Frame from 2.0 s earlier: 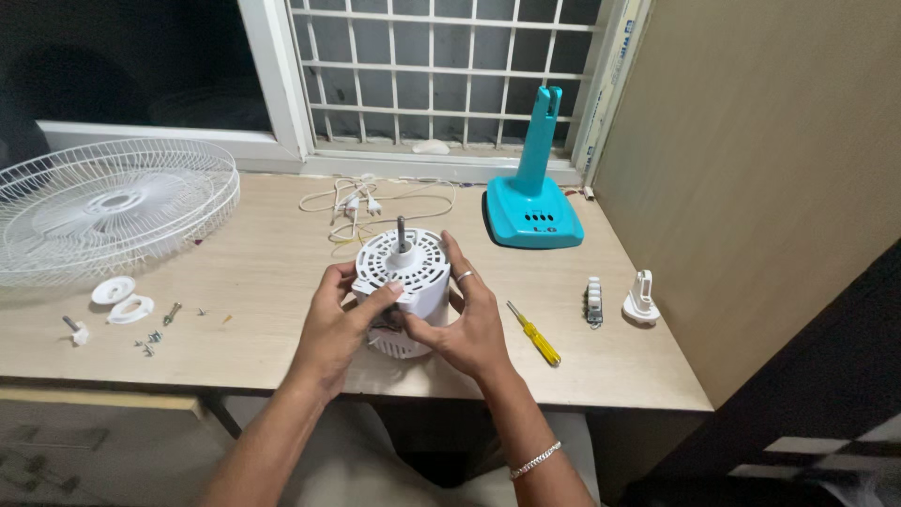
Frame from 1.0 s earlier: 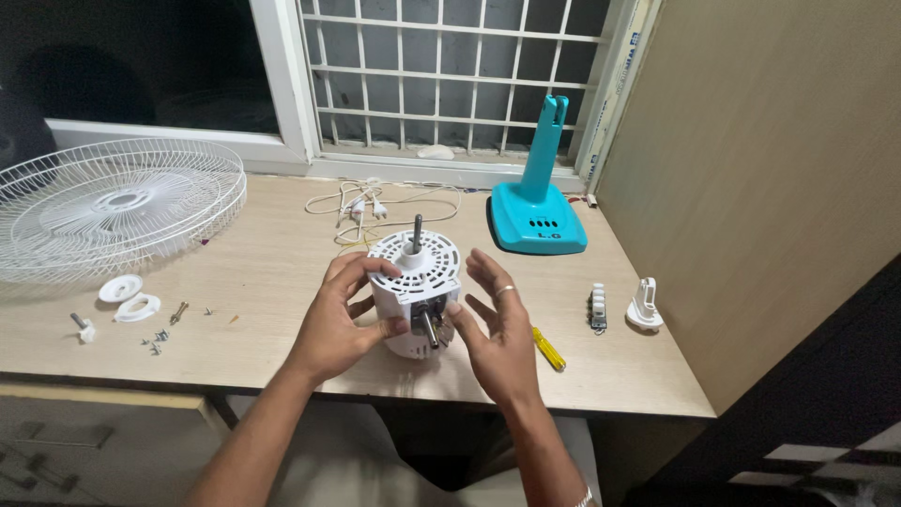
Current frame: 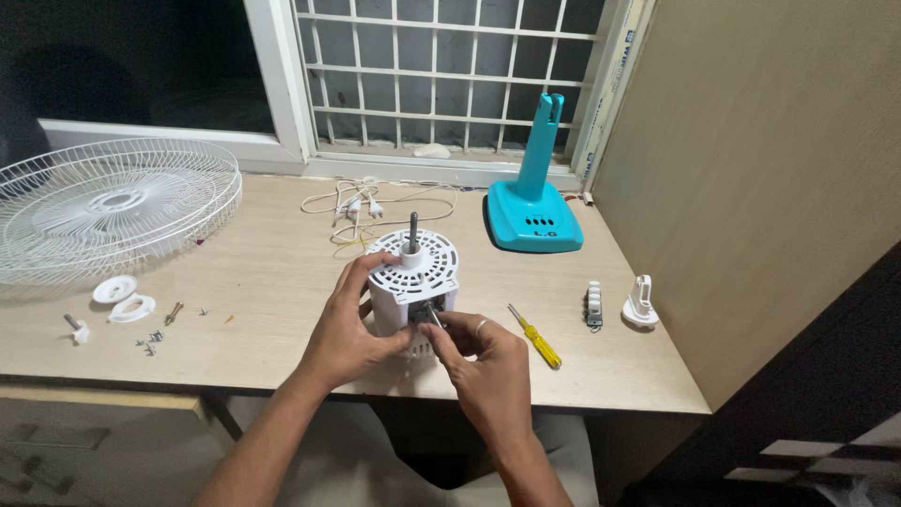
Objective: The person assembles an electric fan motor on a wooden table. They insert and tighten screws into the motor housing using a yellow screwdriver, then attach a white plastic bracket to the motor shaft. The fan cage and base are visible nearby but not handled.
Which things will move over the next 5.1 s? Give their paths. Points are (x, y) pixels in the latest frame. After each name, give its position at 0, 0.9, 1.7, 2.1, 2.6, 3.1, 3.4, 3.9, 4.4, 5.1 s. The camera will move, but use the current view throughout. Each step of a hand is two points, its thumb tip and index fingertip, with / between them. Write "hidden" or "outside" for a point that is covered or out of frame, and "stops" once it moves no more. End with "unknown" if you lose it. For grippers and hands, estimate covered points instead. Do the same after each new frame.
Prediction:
white fan motor with perforated cover: (412, 287) (413, 292) (411, 276) (415, 267) (420, 269) (416, 256) (414, 247) (413, 259) (416, 257) (413, 264)
left hand: (414, 332)/(397, 262) (416, 336)/(394, 254) (412, 237)/(414, 222) (412, 209)/(424, 232) (429, 237)/(434, 242) (422, 214)/(433, 233) (422, 221)/(433, 230) (432, 252)/(426, 251) (427, 234)/(422, 240) (386, 226)/(417, 220)
right hand: (429, 332)/(439, 321) (486, 309)/(484, 304) (442, 254)/(439, 246) (436, 249)/(443, 247) (438, 248)/(453, 248) (451, 249)/(448, 234) (471, 246)/(467, 239) (580, 391)/(600, 393) outside (479, 420)/(480, 433)

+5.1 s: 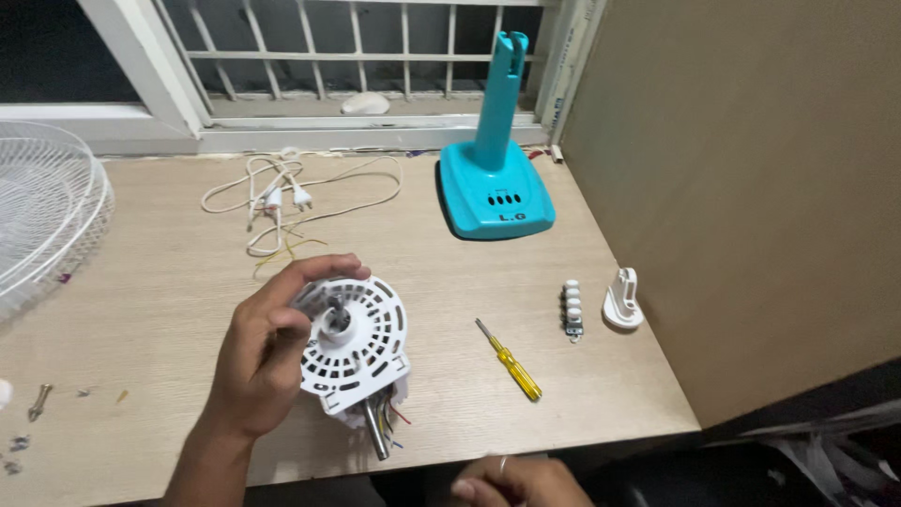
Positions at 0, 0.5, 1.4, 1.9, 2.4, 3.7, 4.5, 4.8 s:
white fan motor with perforated cover: (352, 345) (354, 342) (330, 277) (333, 299) (340, 299) (157, 369) (85, 382) (55, 386)
left hand: (305, 300)/(351, 273) (348, 436)/(324, 277) (366, 324)/(283, 247) (365, 355)/(282, 263) (375, 357)/(282, 261) (121, 341)/(116, 295) (21, 298)/(67, 322) outside/(39, 333)
right hand: (460, 487)/(462, 490) (408, 424)/(425, 330) (413, 324)/(402, 341) (387, 338)/(377, 370) (396, 331)/(385, 364) (226, 374)/(221, 415) (155, 383)/(129, 423) (131, 389)/(122, 431)

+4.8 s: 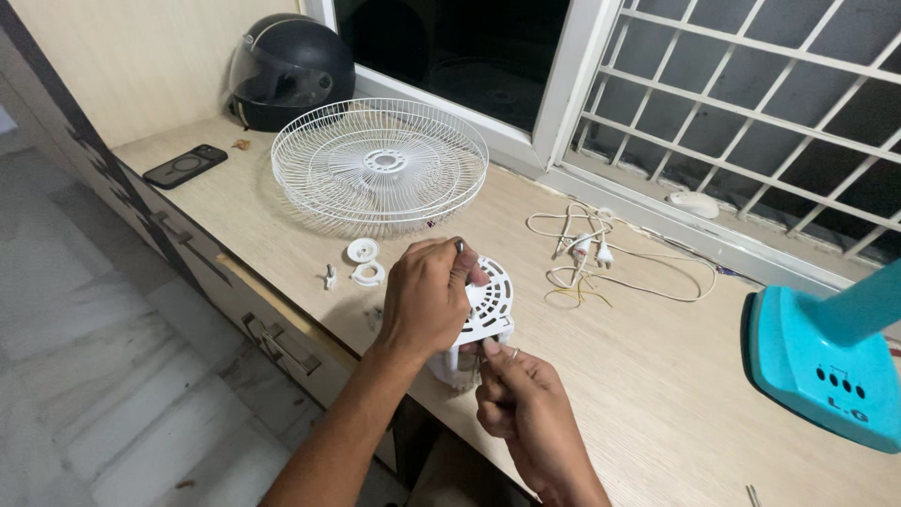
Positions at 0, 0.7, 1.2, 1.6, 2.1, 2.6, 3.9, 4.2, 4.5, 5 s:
white fan motor with perforated cover: (466, 314) (475, 321) (486, 322) (526, 324) (548, 324) (553, 324) (569, 337) (572, 337) (578, 343) (579, 342)
left hand: (476, 243)/(473, 275) (486, 259)/(482, 282) (492, 265)/(495, 282) (535, 260)/(527, 287) (559, 255)/(550, 282) (561, 259)/(554, 286) (575, 273)/(582, 283) (579, 275)/(589, 284) (584, 284)/(592, 292) (597, 278)/(587, 299)
right hand: (493, 344)/(473, 367) (545, 307)/(531, 298) (524, 306)/(516, 283) (566, 298)/(547, 277) (589, 300)/(569, 282) (594, 302)/(572, 282) (566, 445)/(558, 434) (419, 381)/(426, 373) (374, 335)/(382, 336) (371, 326)/(379, 329)

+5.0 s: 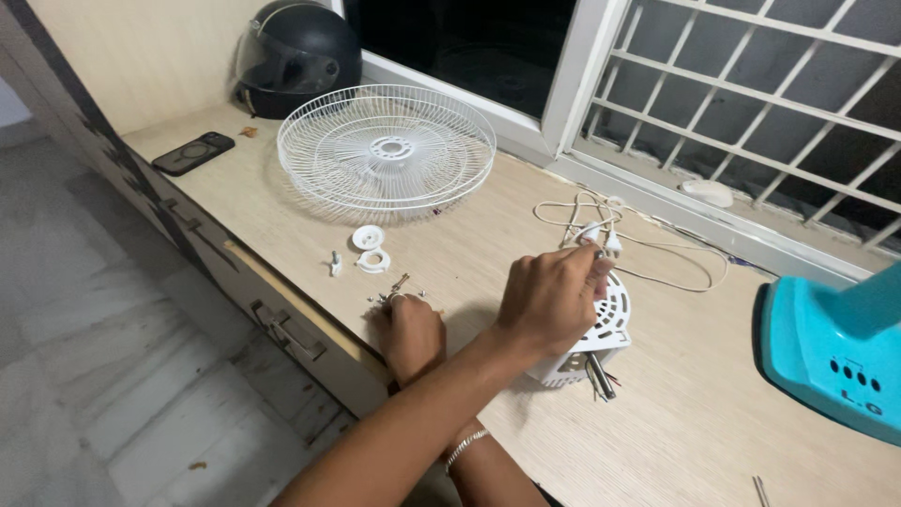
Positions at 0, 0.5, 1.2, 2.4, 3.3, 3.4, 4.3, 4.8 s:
white fan motor with perforated cover: (586, 327) (592, 328) (656, 350) (665, 366) (687, 386) (693, 390) (706, 388) (703, 384)
left hand: (605, 263)/(595, 285) (590, 293)/(610, 298) (650, 325)/(654, 340) (654, 367)/(658, 371) (690, 395)/(684, 398) (701, 401)/(693, 400) (698, 399)/(704, 398) (690, 392)/(699, 390)
right hand: (380, 308)/(388, 312) (498, 464)/(500, 463) (716, 390)/(713, 384) (714, 404)/(707, 389) (728, 435)/(714, 407) (720, 433)/(712, 406) (723, 450)/(719, 412) (716, 442)/(726, 410)

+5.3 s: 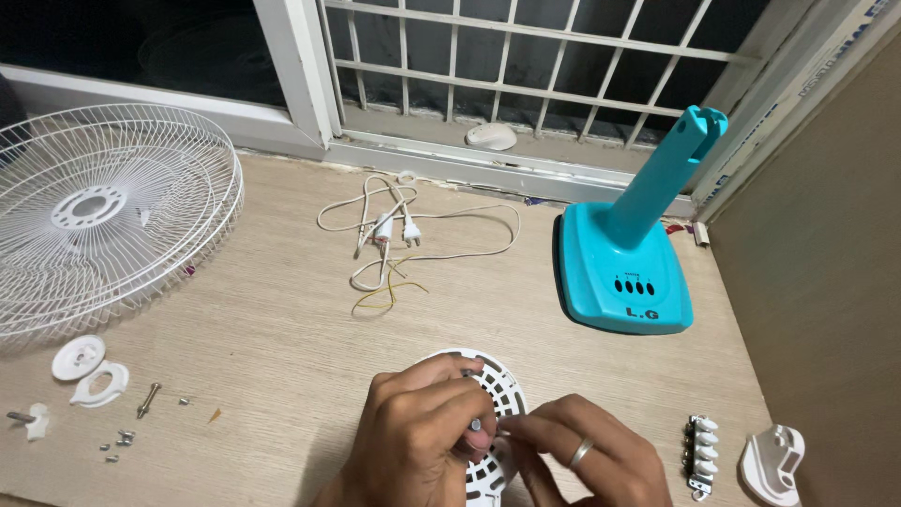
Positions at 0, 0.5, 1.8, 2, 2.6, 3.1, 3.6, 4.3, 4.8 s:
white fan motor with perforated cover: (467, 425) (470, 429) (474, 423) (473, 422) (477, 426) (478, 429) (479, 429) (477, 443) (472, 465)
yellow screwdriver: hidden hidden (613, 450) (657, 425) (610, 442) (598, 434) (586, 433) (539, 400) (554, 428)
left hand: (461, 426)/(469, 437) (464, 429)/(473, 435) (446, 420)/(464, 429) (447, 422)/(467, 425) (441, 441)/(467, 430) (444, 441)/(470, 430) (448, 442)/(471, 430) (461, 424)/(482, 419) (466, 417)/(477, 434)
right hand: (512, 449)/(508, 427) (507, 447)/(511, 429) (618, 456)/(597, 434) (670, 459)/(660, 409) (568, 450)/(657, 393) (565, 435)/(634, 409) (571, 434)/(613, 389) (542, 411)/(555, 355) (550, 432)/(575, 378)

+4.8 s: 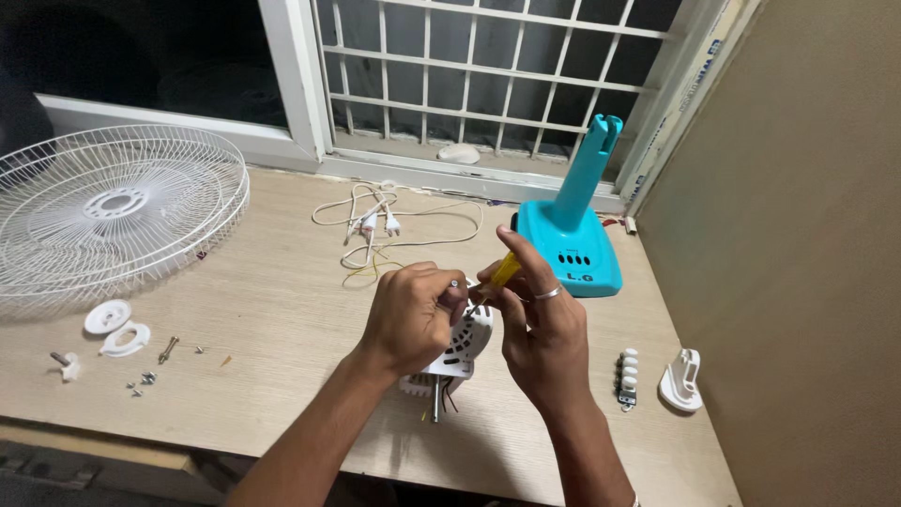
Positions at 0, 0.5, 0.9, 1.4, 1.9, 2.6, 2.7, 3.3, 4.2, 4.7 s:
white fan motor with perforated cover: (446, 335) (445, 334) (444, 327) (441, 317) (443, 306) (444, 305) (444, 305) (446, 305) (450, 307) (453, 310)
yellow screwdriver: (497, 276) (498, 276) (492, 283) (491, 282) (527, 288) (492, 307) (484, 309) (528, 302) (508, 305) (508, 307)
left hand: (441, 300)/(449, 313) (445, 295)/(450, 310) (434, 302)/(446, 315) (433, 295)/(443, 305) (437, 284)/(442, 300) (442, 285)/(448, 295) (441, 287)/(451, 299) (443, 291)/(451, 302) (449, 297)/(461, 302) (455, 299)/(464, 301)
right hand: (496, 289)/(505, 231) (495, 289)/(508, 232) (489, 297)/(497, 240) (484, 291)/(500, 245) (504, 288)/(512, 264) (476, 313)/(479, 291) (478, 322)/(478, 288) (493, 297)/(489, 299) (486, 312)/(485, 310) (488, 313)/(485, 307)

